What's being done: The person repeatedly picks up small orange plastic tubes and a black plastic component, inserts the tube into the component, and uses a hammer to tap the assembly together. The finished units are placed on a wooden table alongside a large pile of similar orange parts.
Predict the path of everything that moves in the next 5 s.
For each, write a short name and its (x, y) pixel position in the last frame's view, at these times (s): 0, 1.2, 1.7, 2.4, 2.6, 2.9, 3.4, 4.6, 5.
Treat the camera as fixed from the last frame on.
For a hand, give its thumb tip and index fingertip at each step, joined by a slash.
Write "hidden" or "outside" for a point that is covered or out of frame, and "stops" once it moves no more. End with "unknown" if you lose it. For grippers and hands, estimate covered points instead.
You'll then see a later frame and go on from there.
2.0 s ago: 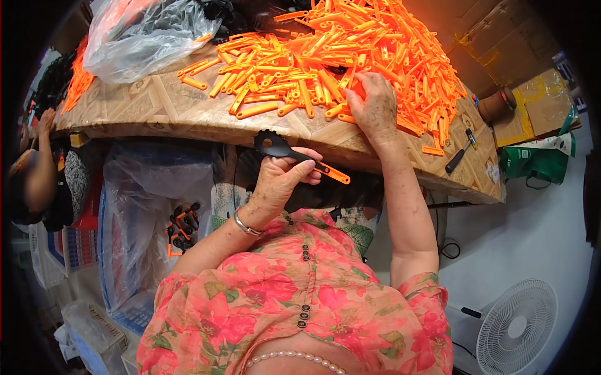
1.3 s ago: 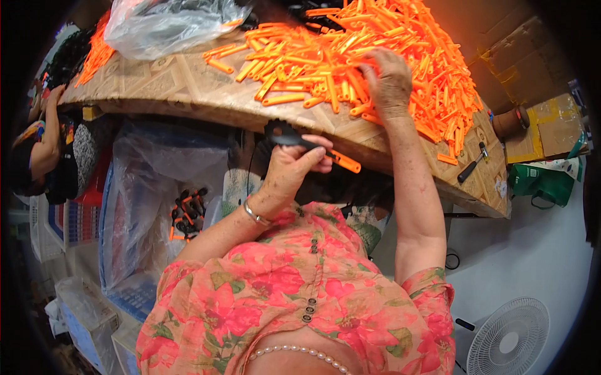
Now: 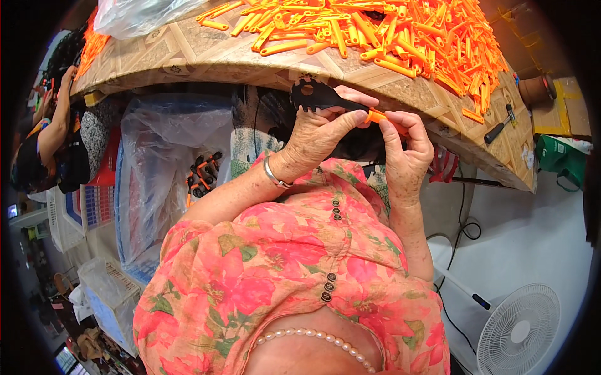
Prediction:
black pasta server with orange handle: (344, 103) (349, 105) (349, 103) (349, 108) (346, 107) (350, 113) (351, 101) (335, 99) (331, 95)
orange plastic handle piece: (385, 120) (388, 124) (388, 127) (387, 129) (385, 128) (383, 132) (387, 121) hidden hidden
orange plastic handle piece: hidden hidden hidden hidden hidden hidden hidden (454, 42) (433, 63)
left hand: (363, 114)/(374, 104) (366, 117)/(375, 104) (361, 110)/(373, 103) (369, 126)/(375, 112) (366, 124)/(371, 112) (368, 132)/(376, 121) (365, 111)/(377, 103) (344, 103)/(355, 103) (343, 98)/(355, 96)
right hand: (381, 121)/(386, 116) (381, 124)/(390, 120) (383, 128)/(390, 125) (378, 127)/(385, 122) (376, 125)/(383, 113) (375, 131)/(378, 124) (383, 125)/(391, 107) (454, 39)/(451, 37) (439, 64)/(443, 55)

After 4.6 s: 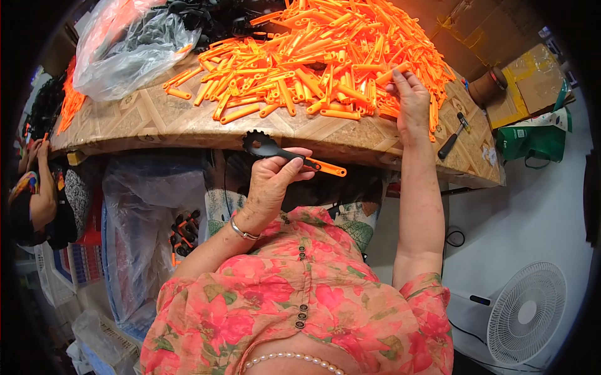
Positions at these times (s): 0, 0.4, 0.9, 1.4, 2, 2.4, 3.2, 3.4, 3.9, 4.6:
black pasta server with orange handle: (289, 156) (285, 153) (289, 149) (295, 154) (292, 157) (294, 160) (300, 163) (301, 165) (307, 187) (310, 162)
orange plastic handle piece: (393, 73) (372, 103) (335, 161) (332, 163) (334, 169) (331, 169) (330, 175) (331, 178) (340, 183) (326, 139)
left hand: (298, 158)/(308, 156) (296, 155)/(306, 150) (300, 153)/(309, 142) (312, 162)/(317, 152) (312, 166)/(314, 154) (314, 169)/(318, 158) (318, 174)/(322, 164) (319, 176)/(324, 167) (318, 182)/(331, 164) (313, 164)/(324, 156)
right hand: (392, 71)/(389, 68) (377, 102)/(380, 92) (337, 170)/(342, 158) (336, 169)/(337, 158) (330, 170)/(334, 152) (326, 173)/(325, 155) (321, 179)/(327, 175) (323, 181)/(327, 179) (338, 185)/(343, 176) (331, 157)/(322, 141)

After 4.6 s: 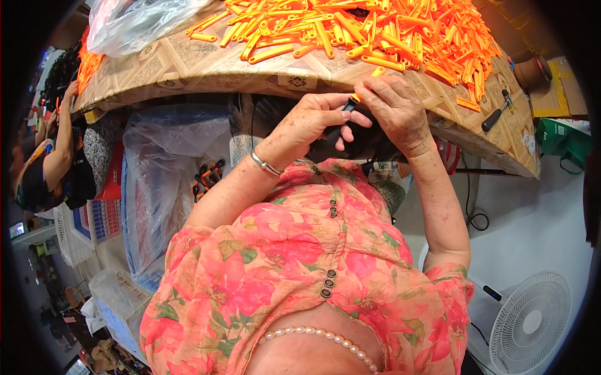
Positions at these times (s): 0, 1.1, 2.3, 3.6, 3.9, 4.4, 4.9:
black pasta server with orange handle: (347, 110) (343, 100) (344, 98) (329, 97) stops
orange plastic handle piece: (366, 86) (354, 72) (362, 73) (348, 82) (348, 85) (341, 89) (338, 89)
small hammer with black grip: (498, 111) (481, 116) (467, 70) (461, 71) stops
left hand: (351, 111)/(364, 105) (346, 102)/(352, 91) (348, 98)/(356, 91) (332, 98)/(344, 96) (331, 100)/(343, 98) (329, 102)/(342, 101) (334, 85)/(338, 104)
right hand: (371, 107)/(363, 88) (473, 136)/(470, 118) (464, 89)/(468, 70) (356, 86)/(352, 73) (358, 90)/(348, 79) (350, 94)/(340, 85) (341, 97)/(336, 84)

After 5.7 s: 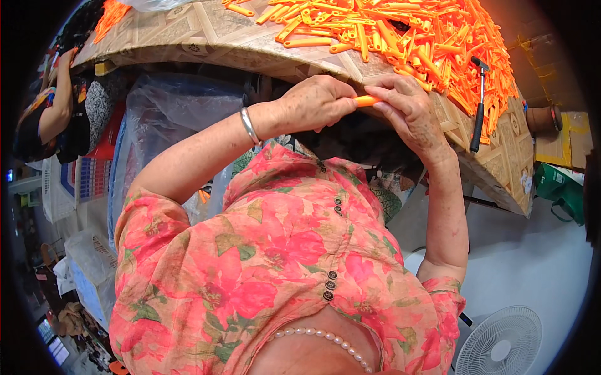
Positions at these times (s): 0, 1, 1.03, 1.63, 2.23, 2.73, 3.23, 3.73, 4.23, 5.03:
orange plastic handle piece: (368, 100) (387, 155) (389, 153) (368, 100) (367, 79) (370, 73) stops
small hammer with black grip: (481, 103) (481, 103) (481, 103) (481, 103) (481, 103) (481, 103) (486, 97) (406, 118) (407, 110) (401, 123)
left hand: (357, 104)/(350, 111) (371, 160)/(371, 148) (372, 158)/(373, 146) (357, 108)/(351, 100) (361, 88)/(366, 97) (359, 97)/(367, 97) (361, 95)/(369, 98) stops
right hand: (378, 105)/(371, 89) (386, 156)/(389, 153) (386, 154)/(389, 151) (376, 102)/(385, 99) (373, 76)/(371, 70) (426, 71)/(422, 56) (472, 118)/(481, 102) (409, 151)/(412, 120) (412, 136)/(417, 106) (403, 159)/(412, 128)

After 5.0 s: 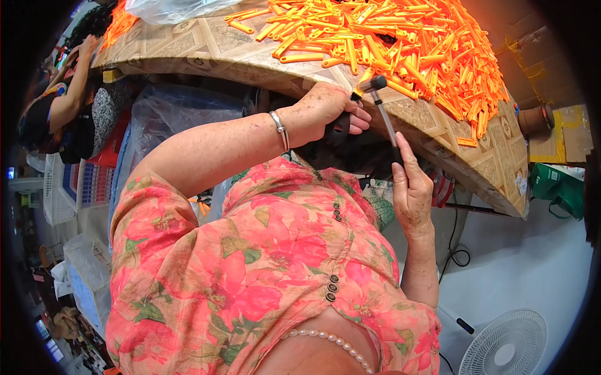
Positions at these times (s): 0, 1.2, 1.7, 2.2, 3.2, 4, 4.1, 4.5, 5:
black pasta server with orange handle: (350, 103) (350, 101) (338, 110) (338, 104) (341, 101) hidden hidden hidden hidden
small hammer with black grip: (391, 131) (384, 128) (420, 141) (396, 133) (381, 123) (501, 152) (505, 150) (498, 150) (498, 150)
left hand: (354, 103)/(362, 108) (354, 102)/(362, 107) (344, 104)/(352, 111) (340, 95)/(361, 107) (340, 96)/(353, 105) (159, 147)/(172, 148) (174, 131)/(187, 130) (330, 104)/(337, 98) (373, 50)/(376, 37)
right hand: (394, 165)/(400, 135) (392, 156)/(397, 127) (410, 167)/(420, 144) (394, 165)/(402, 139) (387, 151)/(392, 123) (488, 151)/(502, 151) (480, 141)/(497, 139) (448, 117)/(453, 113) (451, 122)/(453, 121)

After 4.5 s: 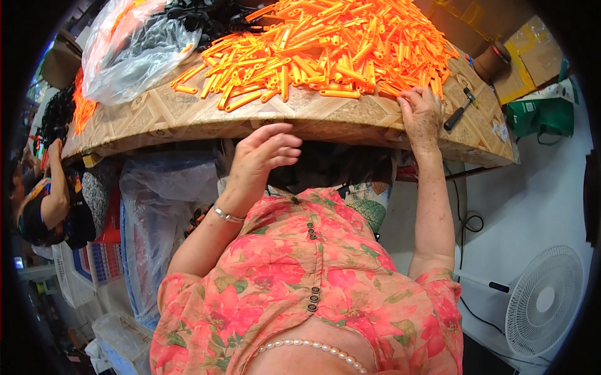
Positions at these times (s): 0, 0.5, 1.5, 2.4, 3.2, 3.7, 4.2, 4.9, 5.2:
orange plastic handle piece: hidden hidden hidden (315, 91) (341, 96) (341, 97) (342, 98) (342, 103) (344, 103)
black plastic ladle head: hidden hidden hidden hidden hidden hidden hidden (176, 1) (222, 59)
left hand: (280, 135)/(287, 126) (306, 67)/(304, 54) (292, 44)/(289, 41) (282, 75)/(300, 75) (277, 46)/(263, 30) (235, 17)/outside outside (174, 8)/outside (206, 62)/(234, 47)
right hand: (401, 99)/(404, 94) (404, 103)/(406, 101) (399, 104)/(401, 96) (322, 103)/(325, 84) (364, 106)/(365, 96) (364, 107)/(365, 97) (365, 109)/(365, 99) (359, 88)/(362, 75) (352, 81)/(354, 71)

